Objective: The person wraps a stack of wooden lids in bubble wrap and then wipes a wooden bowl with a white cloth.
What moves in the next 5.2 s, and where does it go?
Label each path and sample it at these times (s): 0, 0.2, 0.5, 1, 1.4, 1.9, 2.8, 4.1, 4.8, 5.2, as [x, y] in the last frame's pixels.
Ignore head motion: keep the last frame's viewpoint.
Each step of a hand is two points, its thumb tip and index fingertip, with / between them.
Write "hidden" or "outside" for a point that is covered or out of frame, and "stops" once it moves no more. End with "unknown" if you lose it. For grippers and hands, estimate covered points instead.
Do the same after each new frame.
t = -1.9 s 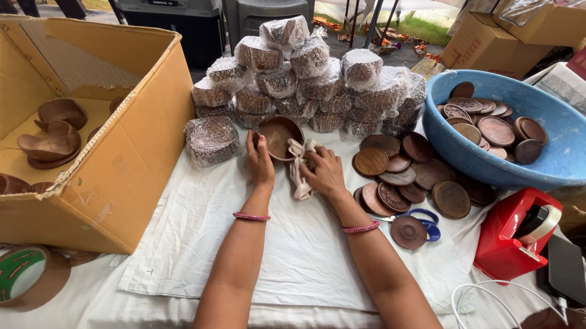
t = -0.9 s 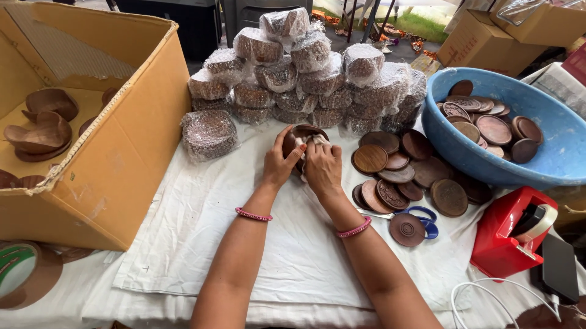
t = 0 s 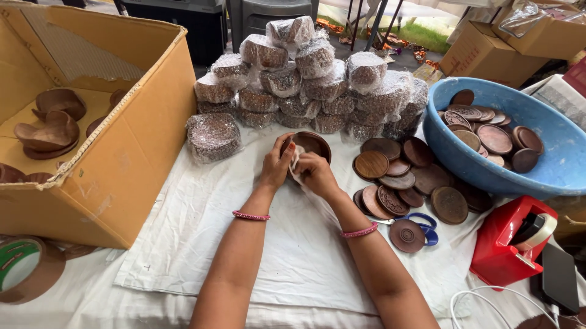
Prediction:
white cloth: [298, 163] [300, 157] [308, 152] [307, 146] [301, 152] [300, 157] [306, 147] [332, 165] [316, 140] [320, 138]
left hand: [292, 144]/[291, 135] [292, 144]/[291, 135] [300, 148]/[293, 133] [301, 152]/[294, 137] [291, 144]/[298, 143] [288, 145]/[291, 135] [300, 149]/[295, 138] [250, 138]/[280, 138] [289, 138]/[305, 135] [289, 142]/[304, 139]
right hand: [301, 173]/[297, 170] [303, 170]/[301, 167] [309, 159]/[310, 148] [305, 157]/[312, 145] [299, 171]/[294, 162] [303, 163]/[310, 159] [305, 162]/[305, 144] [338, 153]/[335, 152] [312, 154]/[330, 137] [305, 154]/[316, 131]

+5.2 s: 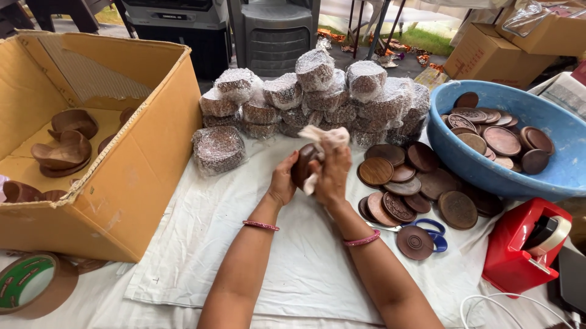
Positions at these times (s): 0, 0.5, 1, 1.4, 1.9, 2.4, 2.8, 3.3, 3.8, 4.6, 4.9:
wooden bowl: [306, 166] [288, 160] [310, 168] [298, 157] [313, 156] [310, 156] [312, 166] [306, 158] [323, 167] [326, 165] [313, 168]
white cloth: [323, 146] [295, 149] [336, 162] [296, 196] [306, 179] [304, 181] [318, 169] [301, 176] [292, 178] [298, 171] [320, 170]
left hand: [293, 150]/[308, 147] [268, 149]/[286, 141] [285, 150]/[301, 151] [273, 149]/[290, 145] [296, 151]/[311, 148] [294, 153]/[305, 149] [294, 154]/[307, 151] [290, 154]/[305, 150] [285, 154]/[307, 151] [293, 154]/[309, 153] [293, 153]/[310, 154]
right hand: [308, 162]/[319, 139] [284, 180]/[295, 146] [345, 146]/[337, 153] [296, 169]/[300, 166] [316, 153]/[325, 157] [316, 158]/[321, 145] [325, 153]/[334, 135] [304, 161]/[313, 137] [280, 180]/[283, 150] [292, 173]/[298, 143] [319, 156]/[333, 134]

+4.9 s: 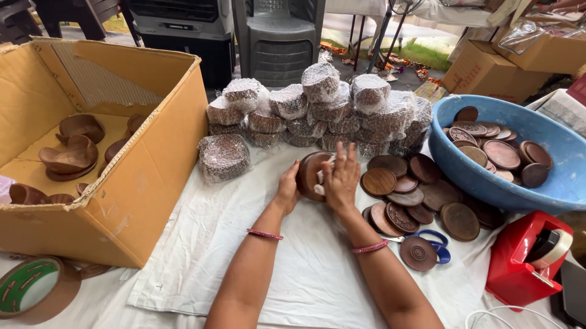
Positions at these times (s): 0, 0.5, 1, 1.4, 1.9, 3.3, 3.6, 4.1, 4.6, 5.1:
wooden bowl: [315, 175] [332, 177] [317, 177] [323, 170] [325, 169] [307, 172] [316, 172] [311, 169] [306, 168] [296, 165]
white cloth: [323, 177] [303, 174] [325, 183] [299, 191] [302, 171] [333, 173] [342, 169] [318, 185] [312, 190] [317, 175]
left hand: [296, 161]/[313, 162] [302, 164]/[317, 162] [300, 159]/[316, 161] [289, 159]/[307, 160] [284, 156]/[315, 157] [269, 153]/[289, 158] [294, 157]/[291, 149] [303, 164]/[314, 156] [296, 162]/[312, 156] [283, 160]/[299, 149]
right hand: [322, 164]/[336, 142] [297, 173]/[305, 157] [329, 161]/[342, 144] [294, 182]/[296, 155] [298, 175]/[305, 151] [343, 159]/[347, 154] [351, 157]/[350, 158] [332, 160]/[321, 160] [309, 175]/[308, 161] [318, 165]/[313, 163]

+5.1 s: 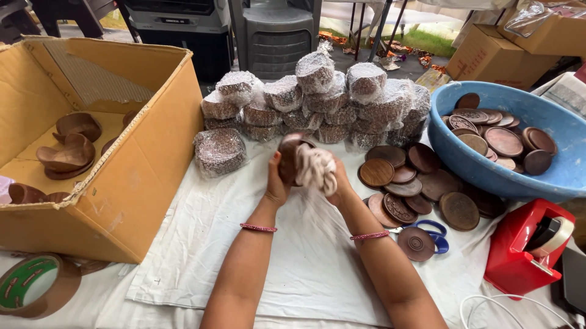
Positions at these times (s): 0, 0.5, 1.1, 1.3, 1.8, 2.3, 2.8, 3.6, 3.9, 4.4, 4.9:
wooden bowl: [293, 159] [297, 160] [306, 164] [306, 164] [295, 160] [298, 161] [299, 159] [301, 161] [305, 166] [315, 167] [308, 168]
white cloth: [316, 169] [298, 170] [302, 191] [310, 186] [297, 180] [305, 187] [296, 182] [315, 141] [318, 149] [330, 153] [322, 157]
left hand: [280, 154]/[296, 142] [271, 149]/[304, 146] [295, 159]/[310, 150] [296, 160]/[309, 149] [275, 150]/[299, 148] [292, 161]/[296, 140] [280, 152]/[299, 150] [308, 163]/[298, 144] [307, 176]/[307, 148] [318, 176]/[315, 147] [313, 170]/[301, 147]
right hand: [317, 158]/[311, 156] [296, 184]/[289, 175] [306, 178]/[308, 177] [311, 170]/[305, 170] [297, 183]/[292, 173] [303, 171]/[298, 161] [303, 179]/[295, 166] [313, 168]/[314, 150] [316, 163]/[324, 143] [330, 157]/[340, 146] [327, 162]/[334, 149]

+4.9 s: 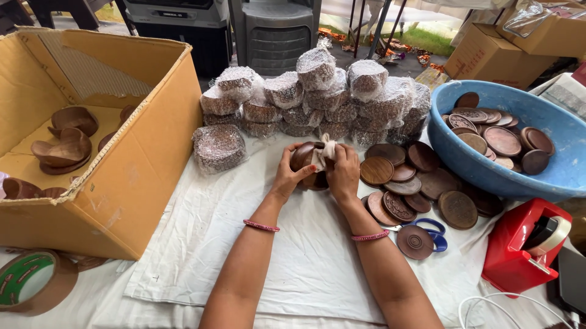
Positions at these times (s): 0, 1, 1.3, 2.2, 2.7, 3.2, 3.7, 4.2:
wooden bowl: [309, 164] [315, 162] [320, 165] [316, 168] [314, 172] [317, 166] [317, 176] [319, 171]
white cloth: [323, 154] [332, 155] [338, 148] [335, 151] [322, 153] [333, 158] [315, 162] [325, 159]
left hand: [315, 166]/[302, 143] [323, 177]/[312, 150] [323, 187]/[318, 156] [321, 179]/[317, 154] [311, 175]/[315, 159] [310, 171]/[311, 156] [315, 173]/[312, 155] [325, 176]/[315, 144]
right hand: [328, 159]/[336, 145] [336, 160]/[344, 147] [343, 156]/[346, 141] [339, 156]/[346, 143] [332, 159]/[328, 142] [335, 163]/[343, 152] [322, 161]/[318, 149] [330, 158]/[328, 144]

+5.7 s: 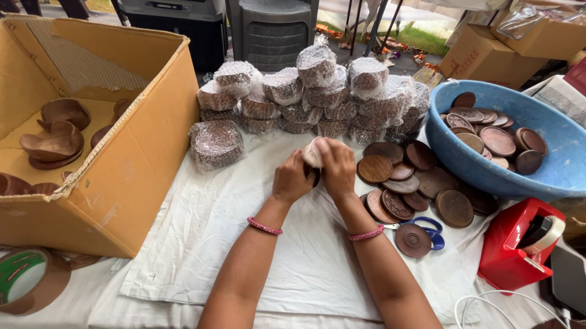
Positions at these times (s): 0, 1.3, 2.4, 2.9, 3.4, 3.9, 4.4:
wooden bowl: [312, 170] [312, 167] [307, 157] [310, 156] [307, 156] [306, 154] [310, 157]
white cloth: [313, 153] [318, 154] [303, 153] [306, 168] [305, 164] [302, 173] [313, 156]
left hand: [313, 169]/[307, 149] [323, 173]/[310, 141] [305, 154]/[295, 142] [306, 156]/[293, 139] [298, 153]/[295, 138] [292, 147]/[288, 139] [304, 154]/[296, 141]
right hand: [321, 156]/[318, 141] [330, 157]/[332, 139] [302, 170]/[307, 152] [305, 178]/[309, 183] [309, 154]/[302, 157] [310, 176]/[304, 169] [310, 168]/[319, 155]

